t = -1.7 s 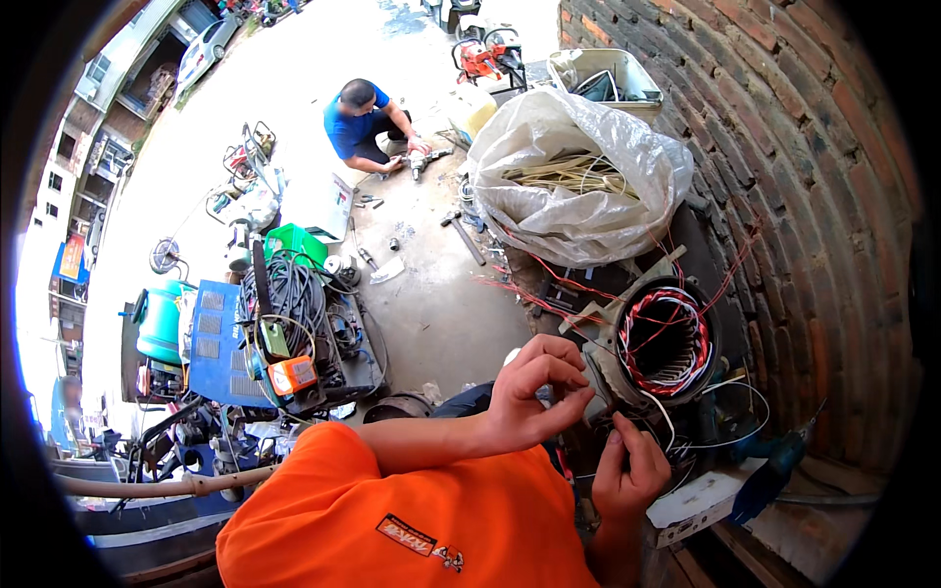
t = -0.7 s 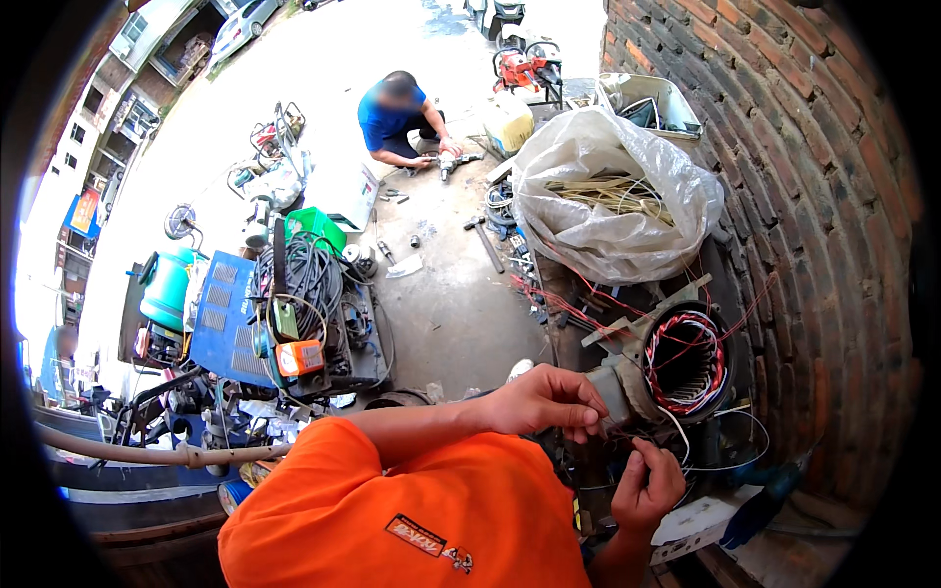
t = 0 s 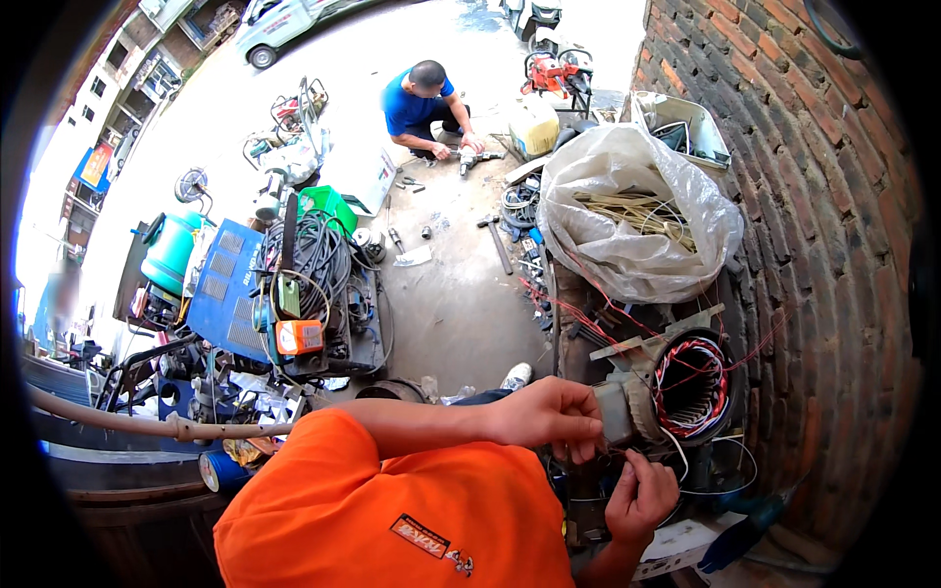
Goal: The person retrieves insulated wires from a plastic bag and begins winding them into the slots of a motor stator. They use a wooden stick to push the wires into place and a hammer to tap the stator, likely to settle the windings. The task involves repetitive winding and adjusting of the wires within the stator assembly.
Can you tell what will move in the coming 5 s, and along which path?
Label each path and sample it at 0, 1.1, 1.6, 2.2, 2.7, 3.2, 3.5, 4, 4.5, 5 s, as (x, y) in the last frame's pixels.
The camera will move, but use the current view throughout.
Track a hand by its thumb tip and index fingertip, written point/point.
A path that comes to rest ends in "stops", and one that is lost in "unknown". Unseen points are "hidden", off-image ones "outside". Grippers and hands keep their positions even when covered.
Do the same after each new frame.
red lead wire with white sleeve: (681, 479) (679, 480) (682, 481) (682, 482) (685, 484) (681, 485) (683, 486) (680, 481) (679, 459) (682, 464)
left hand: (593, 430)/(592, 434) (606, 418)/(603, 406) (586, 431)/(593, 422) (601, 424)/(600, 419) (584, 446)/(571, 443) (587, 426)/(566, 433) (578, 441)/(569, 426) (566, 440)/(548, 438) (554, 436)/(548, 433) (600, 461)/(597, 452)
right hand: (632, 466)/(632, 454) (630, 463)/(630, 449) (635, 467)/(634, 454) (634, 473)/(634, 460) (636, 477)/(635, 467) (625, 476)/(624, 467) (634, 477)/(633, 467) (619, 482)/(621, 472) (640, 472)/(641, 464) (631, 473)/(630, 464)

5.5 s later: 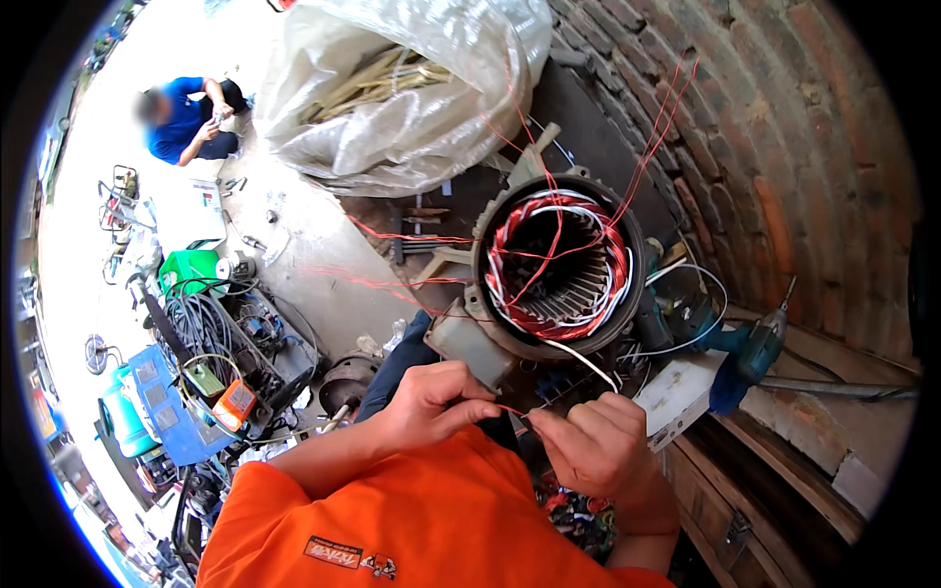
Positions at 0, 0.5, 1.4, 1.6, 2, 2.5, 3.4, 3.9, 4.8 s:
red lead wire with white sleeve: (613, 388) (614, 393) (594, 395) (589, 419) (583, 375) (570, 370) (575, 371) (565, 370) (613, 386)
left hand: (496, 412)/(486, 403) (484, 435)/(481, 414) (442, 433)/(442, 403) (425, 399)/(427, 398) (459, 353)/(473, 357) (469, 357)/(482, 356) (465, 356)/(477, 356) (465, 360)/(472, 354) (484, 378)/(492, 368)
right hand: (551, 428)/(544, 416) (565, 438)/(558, 429) (604, 405)/(615, 395) (614, 400)/(619, 393) (568, 388)/(572, 371) (555, 375)/(555, 365) (554, 373)/(561, 379) (547, 373)/(550, 365) (538, 359)/(536, 349)

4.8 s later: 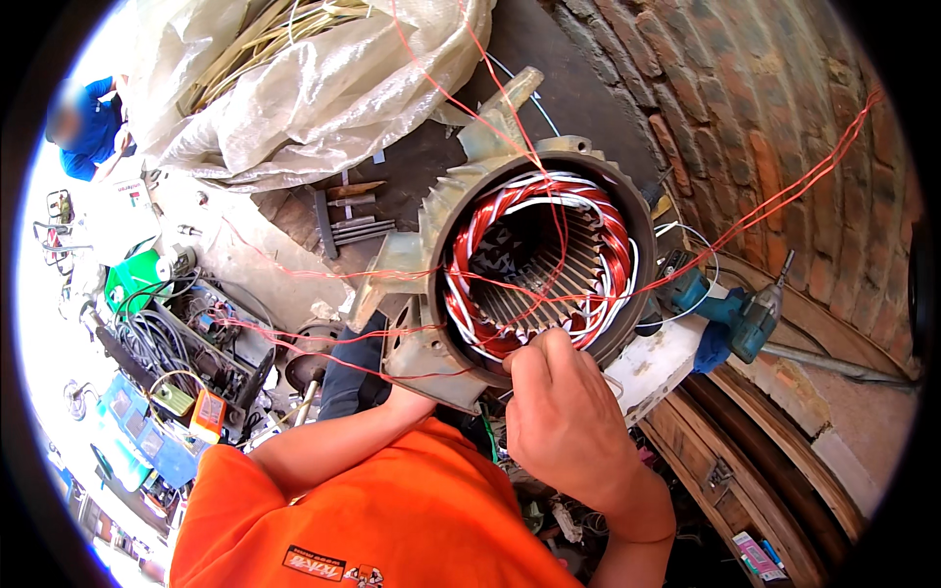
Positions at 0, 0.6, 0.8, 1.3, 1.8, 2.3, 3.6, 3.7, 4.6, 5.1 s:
red lead wire with white sleeve: (606, 382) (566, 381) (557, 325) (445, 347) (438, 339) (448, 358) (474, 320) (478, 317) hidden hidden
left hand: (456, 368)/(462, 355) (455, 341)/(457, 327) (453, 333)/(450, 325) (419, 349)/(418, 348) (415, 350)/(412, 344) (410, 359)/(411, 358) (462, 334)/(462, 319) (470, 327)/(468, 312) (429, 375)/(426, 347) (434, 373)/(423, 348)
right hand: (527, 388)/(524, 378) (562, 411)/(559, 398) (553, 374)/(543, 361) (556, 349)/(544, 343) (580, 312)/(576, 298) (589, 324)/(593, 309) (436, 368)/(439, 373) (435, 371)/(436, 378) (418, 402)/(419, 385) (416, 399)/(420, 383)

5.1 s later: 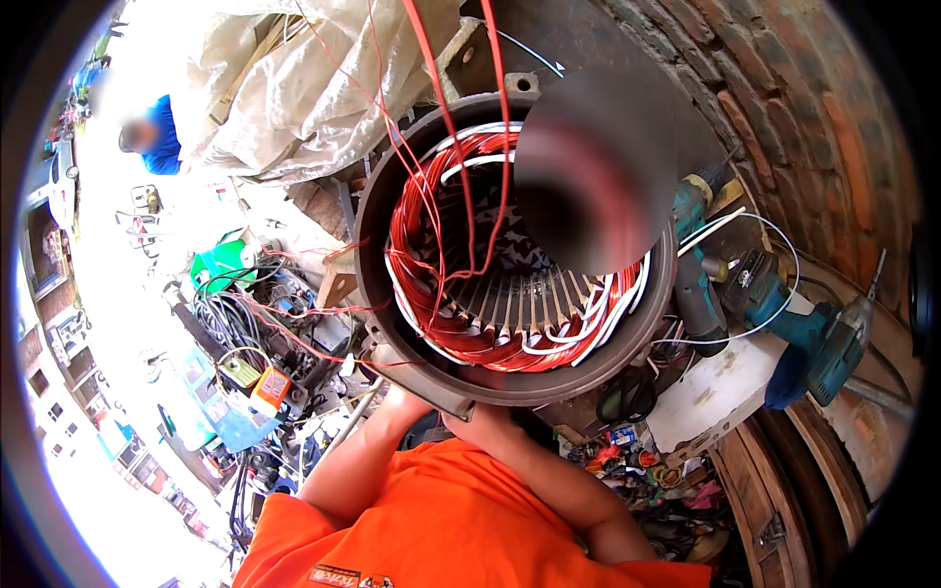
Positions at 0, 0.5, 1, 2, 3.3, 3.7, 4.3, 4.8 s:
flat metal blade tool with wooden handle: hidden hidden (554, 328) (554, 328) (632, 386) (730, 564) (638, 536) (649, 523)
left hand: (463, 373)/(453, 346) (452, 343)/(452, 325) (452, 302)/(455, 293) (446, 312)/(448, 316) (465, 328)/(464, 299) (465, 355)/(469, 334) (468, 359)/(461, 337) (459, 356)/(463, 336)
right hand: (436, 397)/(442, 381) (437, 381)/(444, 384) (584, 436)/(584, 434) (542, 326)/(548, 315) (615, 378)/(630, 377) (736, 555)/(739, 553) (530, 512)/(555, 476) (553, 490)/(575, 467)

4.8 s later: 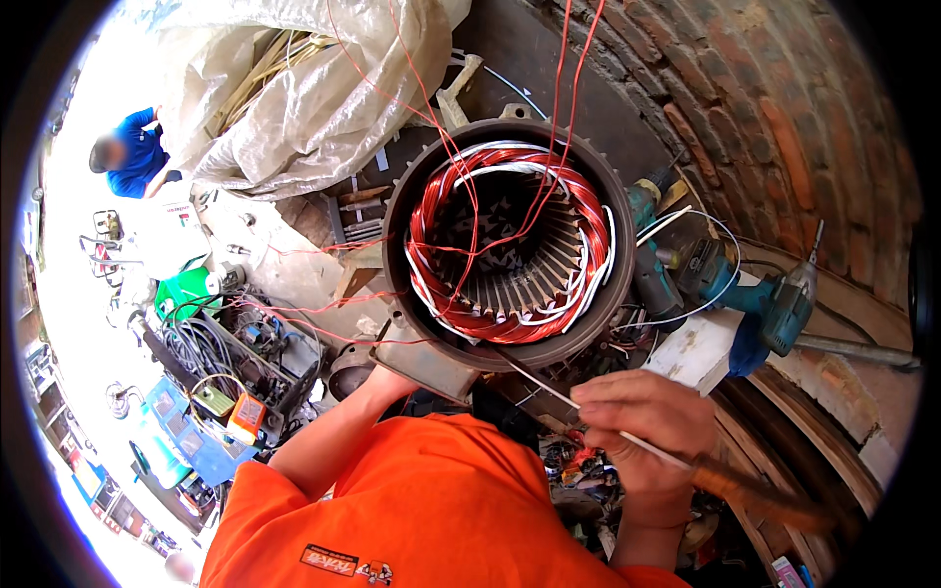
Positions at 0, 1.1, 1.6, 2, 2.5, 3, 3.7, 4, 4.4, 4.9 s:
flat metal blade tool with wooden handle: (654, 451) (650, 440) (596, 403) (410, 299) (327, 244) (767, 412) (654, 395) (662, 401) (694, 432) (367, 282)
left hand: (445, 357)/(446, 339) (454, 360)/(453, 342) (459, 355)/(460, 345) (459, 330)/(458, 313) (454, 335)/(453, 317) (459, 344)/(457, 333) (448, 352)/(449, 343) (446, 348)/(445, 341) (452, 345)/(449, 335) (457, 332)/(451, 314)
right hand: (567, 437)/(584, 408) (556, 434)/(573, 399) (512, 392)/(523, 373) (388, 348)/(421, 313) (306, 298)/(361, 282) (699, 417)/(676, 378) (610, 372)/(585, 372) (655, 380)/(622, 382) (646, 398)/(615, 393) (348, 340)/(402, 319)

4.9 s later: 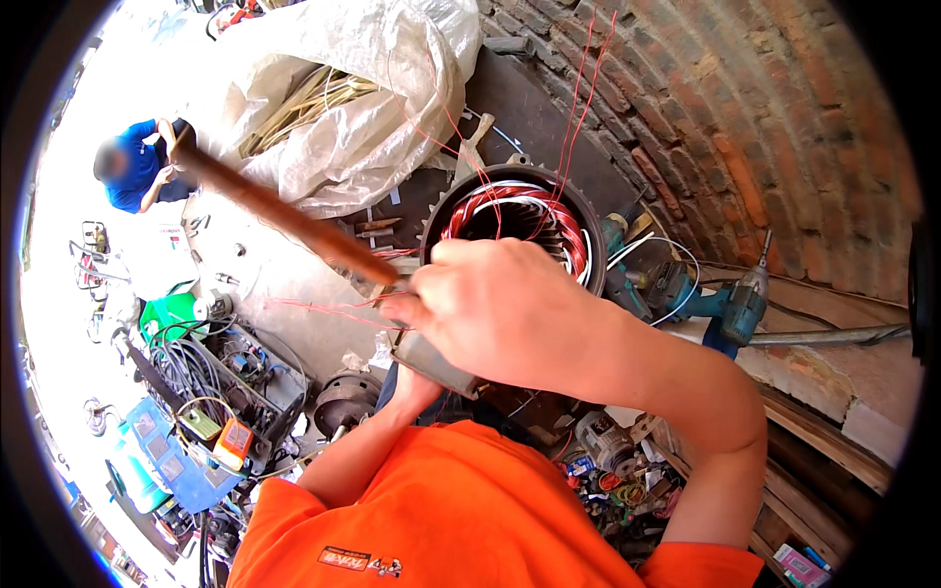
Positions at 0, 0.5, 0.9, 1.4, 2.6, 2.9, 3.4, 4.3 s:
flat metal blade tool with wooden handle: (400, 285) (421, 268) (360, 289) (352, 297) (336, 291) (565, 187) (670, 349) (639, 368)
left hand: (455, 348)/(449, 332) (459, 347)/(455, 333) (455, 350)/(446, 325) (455, 355)/(447, 329) (464, 356)/(457, 331) (446, 418)/(445, 400) (493, 367)/(474, 356) (496, 342)/(474, 343)
right hand: (402, 315)/(439, 305) (410, 293)/(434, 290) (369, 305)/(401, 293) (365, 323)/(398, 310) (363, 319)/(400, 312) (534, 256)/(537, 281) (632, 355)/(608, 347) (656, 349)/(626, 347)

